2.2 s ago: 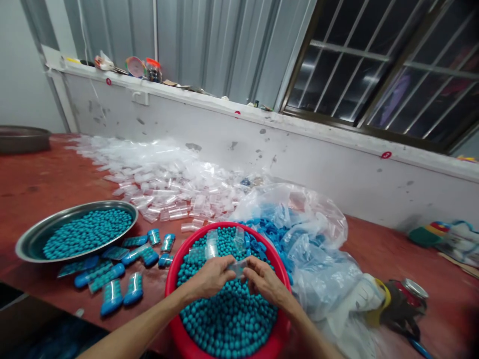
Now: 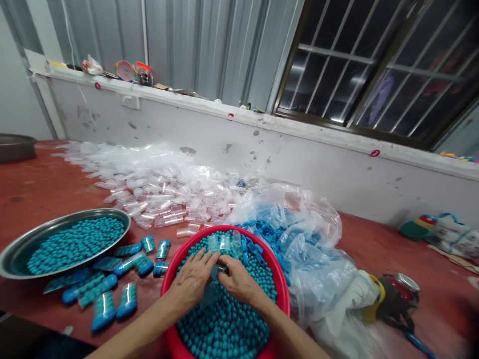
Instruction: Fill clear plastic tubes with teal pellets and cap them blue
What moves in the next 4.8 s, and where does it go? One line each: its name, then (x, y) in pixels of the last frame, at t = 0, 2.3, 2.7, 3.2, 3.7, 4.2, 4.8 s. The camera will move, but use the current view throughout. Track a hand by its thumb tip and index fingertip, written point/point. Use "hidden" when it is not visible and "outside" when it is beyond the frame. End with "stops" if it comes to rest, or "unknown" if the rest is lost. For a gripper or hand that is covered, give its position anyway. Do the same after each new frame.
clear plastic tube: (211, 293) hidden (231, 294) (220, 297) (223, 295) (212, 299) (213, 298)
left hand: (205, 275)/(218, 257) (241, 298)/(238, 300) (236, 291)/(235, 294) (229, 291)/(227, 291) (228, 294)/(232, 284) (222, 290)/(223, 285) (225, 297)/(225, 290)
right hand: (219, 272)/(210, 265) (249, 288)/(241, 279) (252, 285)/(245, 288) (238, 280)/(233, 271) (242, 272)/(236, 256) (261, 281)/(245, 271) (235, 295)/(223, 278)

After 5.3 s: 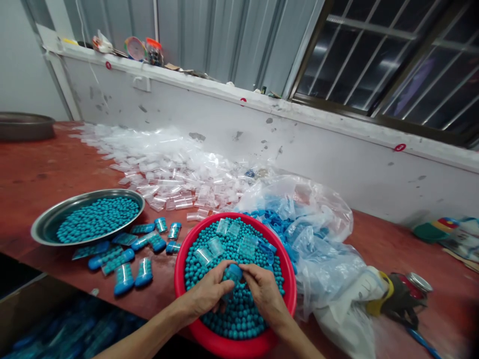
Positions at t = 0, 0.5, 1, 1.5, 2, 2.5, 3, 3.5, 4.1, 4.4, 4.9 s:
clear plastic tube: (228, 283) (228, 285) (224, 281) (224, 282) (227, 278) (232, 279) (229, 282) (116, 291) (118, 279) stops
blue tube cap: (234, 272) (234, 274) (230, 271) (230, 272) (231, 268) (234, 268) (231, 273) (131, 291) (124, 287) stops
clear plastic tube: hidden hidden hidden hidden hidden hidden hidden (220, 274) (226, 274) (229, 276) (235, 278)
left hand: (237, 283)/(239, 267) (234, 285)/(238, 265) (232, 282)/(234, 262) (234, 276)/(233, 267) (236, 277)/(239, 260) (238, 278)/(242, 261) (234, 280)/(238, 277) (137, 290)/(147, 273) (211, 277)/(223, 258) (226, 297)/(231, 291) (246, 278)/(244, 276)
right hand: (244, 271)/(233, 269) (242, 276)/(237, 281) (238, 274)/(234, 279) (243, 275)/(240, 269) (218, 313)/(233, 257) (225, 301)/(236, 257) (215, 310)/(228, 263) (250, 260)/(246, 244) (235, 283)/(231, 278) (257, 282)/(253, 278) (253, 265)/(246, 258)

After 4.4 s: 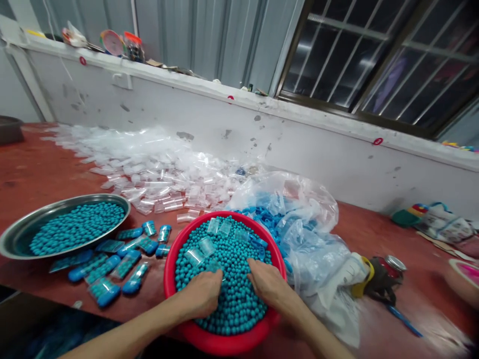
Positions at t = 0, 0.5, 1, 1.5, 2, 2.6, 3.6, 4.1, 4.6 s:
clear plastic tube: (221, 274) (227, 276) (228, 276) (224, 282) (226, 278) (223, 279) (224, 276) (222, 276) (135, 249)
left hand: (218, 295)/(223, 289) (237, 275)/(236, 273) (229, 269)/(229, 264) (232, 273)/(228, 275) (233, 271)/(230, 271) (232, 272)/(231, 264) (230, 273)/(231, 255) (228, 269)/(231, 260) (173, 239)/(177, 229)
right hand: (248, 278)/(245, 274) (245, 261)/(237, 256) (254, 262)/(249, 266) (256, 261)/(254, 265) (241, 267)/(233, 260) (236, 271)/(234, 287) (217, 304)/(228, 255) (213, 298)/(223, 256) (213, 278)/(210, 261)

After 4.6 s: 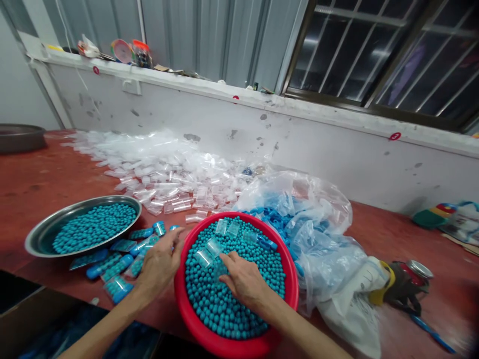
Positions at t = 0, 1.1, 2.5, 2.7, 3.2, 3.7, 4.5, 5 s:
clear plastic tube: (219, 267) hidden (234, 280) (225, 276) (231, 280) (236, 281) (232, 278) (233, 278)
right hand: (223, 280)/(219, 262) (261, 274)/(257, 269) (256, 257)/(253, 261) (259, 258)/(255, 261) (264, 261)/(257, 259) (262, 261)/(260, 265) (248, 269)/(237, 262) (246, 268)/(238, 267)

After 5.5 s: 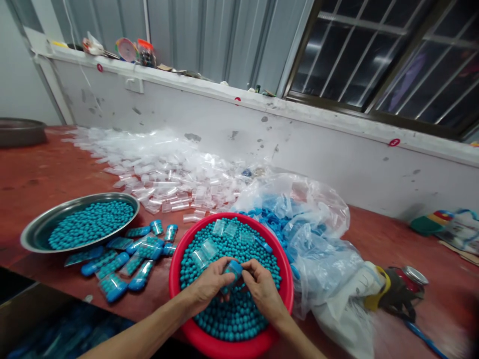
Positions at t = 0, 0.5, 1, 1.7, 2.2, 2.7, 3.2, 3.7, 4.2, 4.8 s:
clear plastic tube: (228, 279) (225, 277) (225, 277) (229, 272) (230, 274) (162, 241) (143, 258) stops
blue tube cap: (234, 269) (230, 267) (232, 267) (236, 262) (232, 265) (171, 234) hidden hidden hidden hidden
clear plastic tube: (199, 258) (199, 258) (199, 258) (199, 258) (199, 258) (199, 258) (201, 253) (215, 262) (230, 270) (227, 271)
left hand: (237, 275)/(238, 264) (235, 270)/(234, 262) (236, 273)/(235, 263) (235, 272)/(236, 261) (238, 271)/(241, 263) (176, 238)/(177, 224) (197, 257)/(206, 246) (215, 280)/(219, 275) (240, 271)/(240, 268) (233, 264)/(231, 266)
right hand: (243, 272)/(235, 271) (238, 272)/(232, 276) (238, 271)/(234, 273) (235, 272)/(235, 253) (223, 296)/(230, 259) (226, 273)/(223, 258) (212, 258)/(206, 259) (251, 268)/(248, 266) (255, 260)/(249, 251) (256, 258)/(252, 261)

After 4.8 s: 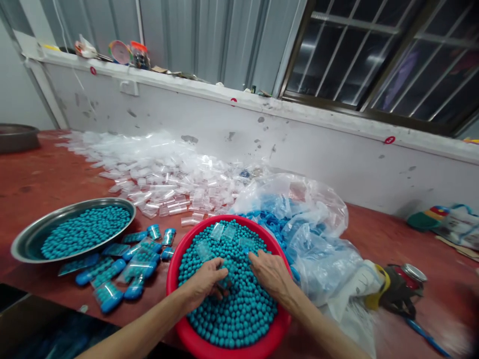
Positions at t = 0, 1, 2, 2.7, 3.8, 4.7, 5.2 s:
left hand: (233, 268)/(230, 270) (232, 277)/(231, 272) (234, 272)/(234, 258) (238, 271)/(238, 259) (236, 278)/(240, 262) (201, 248)/(205, 234) (226, 247)/(235, 243)
right hand: (256, 261)/(252, 264) (242, 273)/(233, 261) (240, 270)/(234, 266) (241, 269)/(232, 269) (222, 303)/(233, 257) (239, 253)/(236, 243) (248, 264)/(243, 259)

